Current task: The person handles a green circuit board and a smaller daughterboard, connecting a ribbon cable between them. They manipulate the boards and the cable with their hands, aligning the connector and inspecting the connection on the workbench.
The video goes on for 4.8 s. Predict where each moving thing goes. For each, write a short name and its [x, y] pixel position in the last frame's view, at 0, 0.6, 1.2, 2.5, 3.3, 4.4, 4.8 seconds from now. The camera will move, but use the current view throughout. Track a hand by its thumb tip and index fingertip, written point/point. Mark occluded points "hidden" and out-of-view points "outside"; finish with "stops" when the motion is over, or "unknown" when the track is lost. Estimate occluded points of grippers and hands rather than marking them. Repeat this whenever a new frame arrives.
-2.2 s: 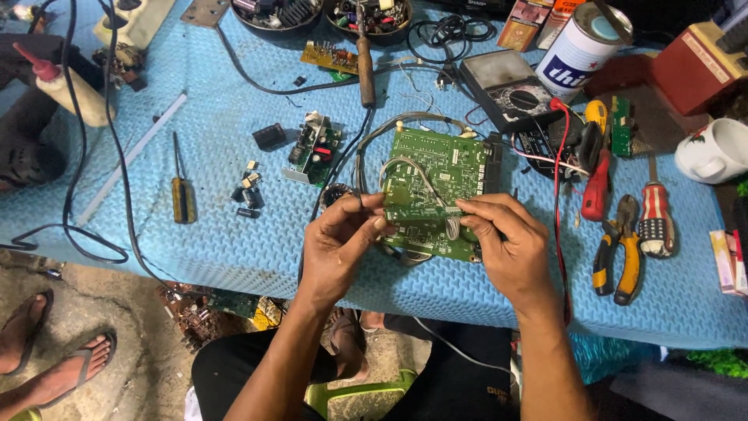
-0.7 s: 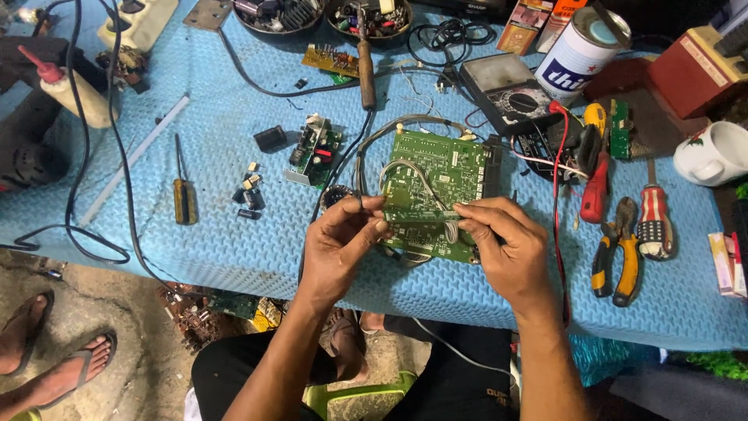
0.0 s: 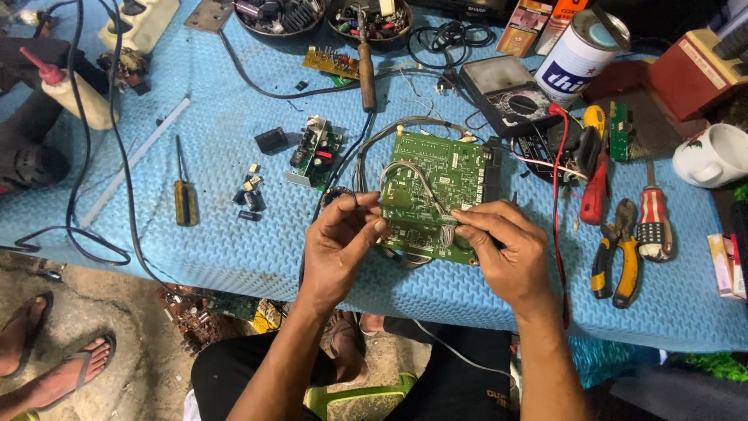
narrow green daughterboard: [417, 218] [413, 220] [416, 218] [417, 215] [424, 241] [439, 230] [447, 225]
left hand: [379, 223]/[370, 199] [375, 223]/[371, 197] [375, 223]/[373, 197] [365, 215]/[372, 202] [377, 216]/[379, 204] [415, 243]/[403, 235] [415, 245]/[407, 228]
right hand: [461, 223]/[453, 216] [455, 228]/[450, 218] [462, 222]/[450, 216] [459, 221]/[454, 210] [463, 218]/[457, 214] [482, 208]/[474, 202] [504, 204]/[494, 199]

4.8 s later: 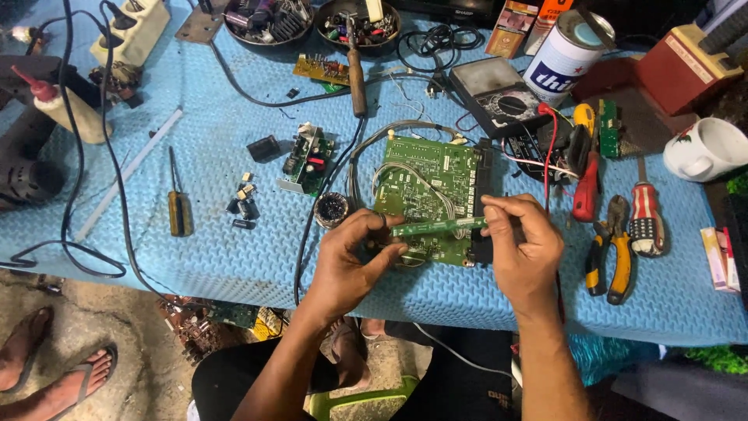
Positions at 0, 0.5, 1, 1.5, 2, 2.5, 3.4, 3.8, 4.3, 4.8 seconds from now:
narrow green daughterboard: [438, 227] [428, 230] [420, 225] [418, 225] [418, 220] [415, 219] [414, 218] [418, 218] [425, 218] [434, 215]
left hand: [407, 247]/[398, 232] [402, 247]/[396, 236] [398, 243]/[390, 235] [398, 241]/[384, 236] [393, 236]/[377, 226] [382, 232]/[370, 216] [378, 231]/[366, 217] [385, 236]/[371, 222] [396, 240]/[385, 227] [401, 241]/[390, 233]
right hand: [494, 204]/[484, 199] [474, 209]/[465, 204] [462, 215]/[460, 204] [453, 222]/[451, 208] [460, 217]/[451, 202] [458, 216]/[448, 206] [455, 219]/[448, 208] [464, 214]/[451, 202] [470, 207]/[459, 193] [475, 206]/[473, 181]

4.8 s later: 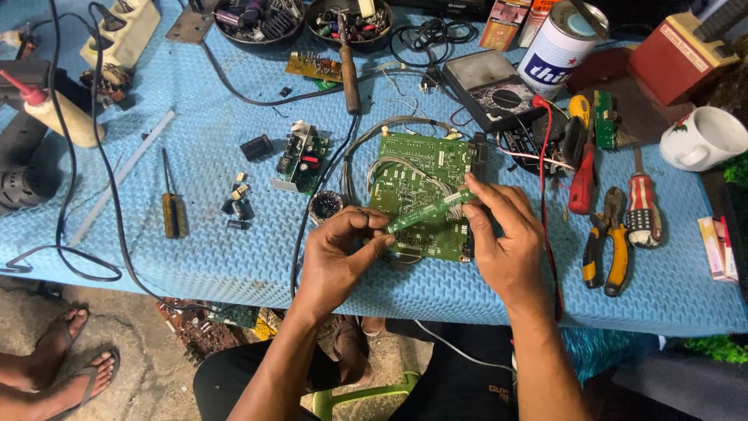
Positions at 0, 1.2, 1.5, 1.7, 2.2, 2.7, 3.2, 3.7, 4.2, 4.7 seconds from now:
grey ribbon cable: [409, 166] [417, 167] [420, 169] [414, 179] [414, 185] [422, 182] [430, 171] [431, 173] [427, 178] [422, 183]
left hand: [395, 239]/[384, 230] [406, 246]/[396, 234] [400, 245]/[392, 231] [402, 249]/[393, 234] [404, 245]/[396, 230] [383, 231]/[374, 215] [394, 241]/[380, 225] [394, 235]/[389, 221] [395, 233]/[389, 225] [392, 231]/[386, 220]
right hand: [468, 202]/[466, 176] [471, 200]/[474, 189] [452, 213]/[468, 189] [455, 210]/[466, 194] [467, 209]/[470, 193] [458, 216]/[484, 189] [464, 211]/[476, 198] [461, 212]/[475, 199] [463, 211]/[476, 194] [464, 211]/[475, 190]

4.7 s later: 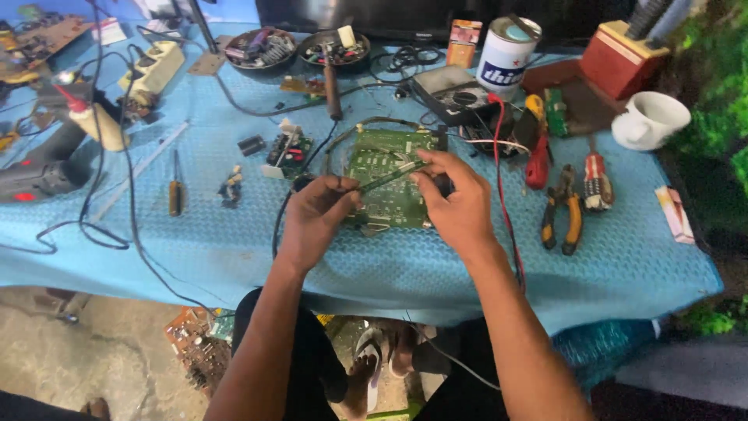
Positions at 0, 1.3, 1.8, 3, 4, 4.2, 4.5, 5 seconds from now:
narrow green daughterboard: [390, 177] [378, 176] [378, 158] [398, 99] [393, 106] stops
grey ribbon cable: [378, 150] [359, 150] [361, 134] [362, 127] [352, 134] [350, 136] [345, 145] [344, 146]
left hand: [356, 196]/[351, 187] [343, 186]/[343, 185] [347, 180]/[347, 180] [392, 95]/[396, 75] [388, 110]/[392, 93] stops
right hand: [416, 174]/[420, 150] [405, 178]/[405, 158] [406, 135]/[407, 114] [411, 92]/[416, 76] [406, 98]/[404, 90] [403, 95]/[402, 86] [407, 99]/[404, 96] [407, 99]/[402, 98]

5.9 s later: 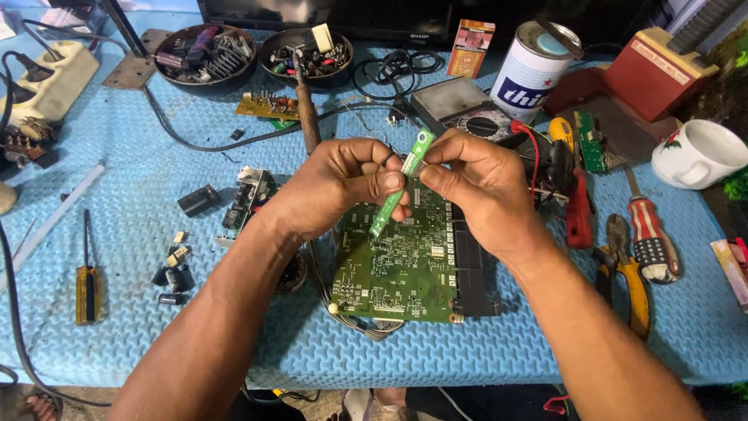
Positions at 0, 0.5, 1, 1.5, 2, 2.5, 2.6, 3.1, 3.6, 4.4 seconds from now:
narrow green daughterboard: [400, 185] [401, 194] [414, 170] [406, 181] [410, 127] stops
grey ribbon cable: [337, 234] [336, 236] [336, 214] [333, 231] [365, 201] stops
left hand: [405, 183]/[405, 181] [405, 195]/[408, 193] [389, 177]/[400, 160] [406, 177]/[404, 161] [396, 156]/[393, 154] [389, 147]/[395, 150] [389, 147]/[397, 150] [391, 153]/[397, 144] [391, 163]/[397, 144] [391, 164]/[397, 146]
right hand: [418, 167]/[417, 168] [419, 183]/[422, 181] [439, 152]/[432, 147] [415, 168]/[415, 153] [412, 175]/[409, 173] [416, 181]/[411, 180] [415, 180]/[411, 178] [418, 177]/[413, 175] stops

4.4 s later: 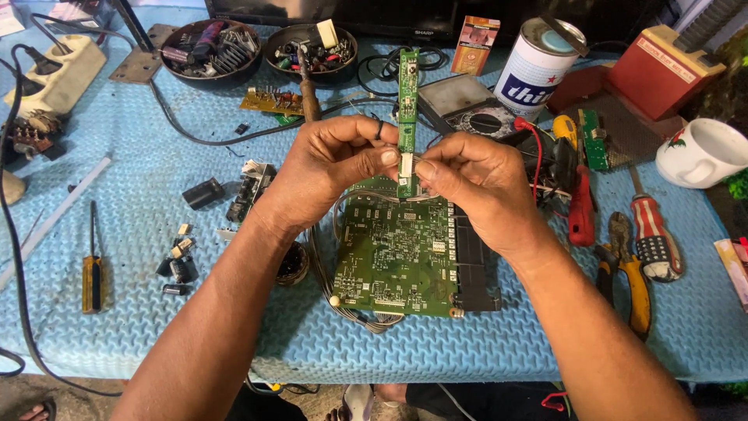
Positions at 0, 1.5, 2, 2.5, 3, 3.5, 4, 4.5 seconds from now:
narrow green daughterboard: [407, 122] [417, 113] [420, 111] [430, 106] [438, 103] [435, 105] stops
left hand: [393, 158]/[400, 140] [402, 173]/[405, 141] [399, 173]/[404, 138] [398, 172]/[408, 133] [402, 181]/[410, 134] [397, 159]/[411, 141] [401, 170]/[412, 147] [403, 171]/[414, 150]
right hand: [421, 169]/[419, 168] [424, 160]/[422, 159] [424, 158]/[423, 156] [427, 152]/[425, 154] stops

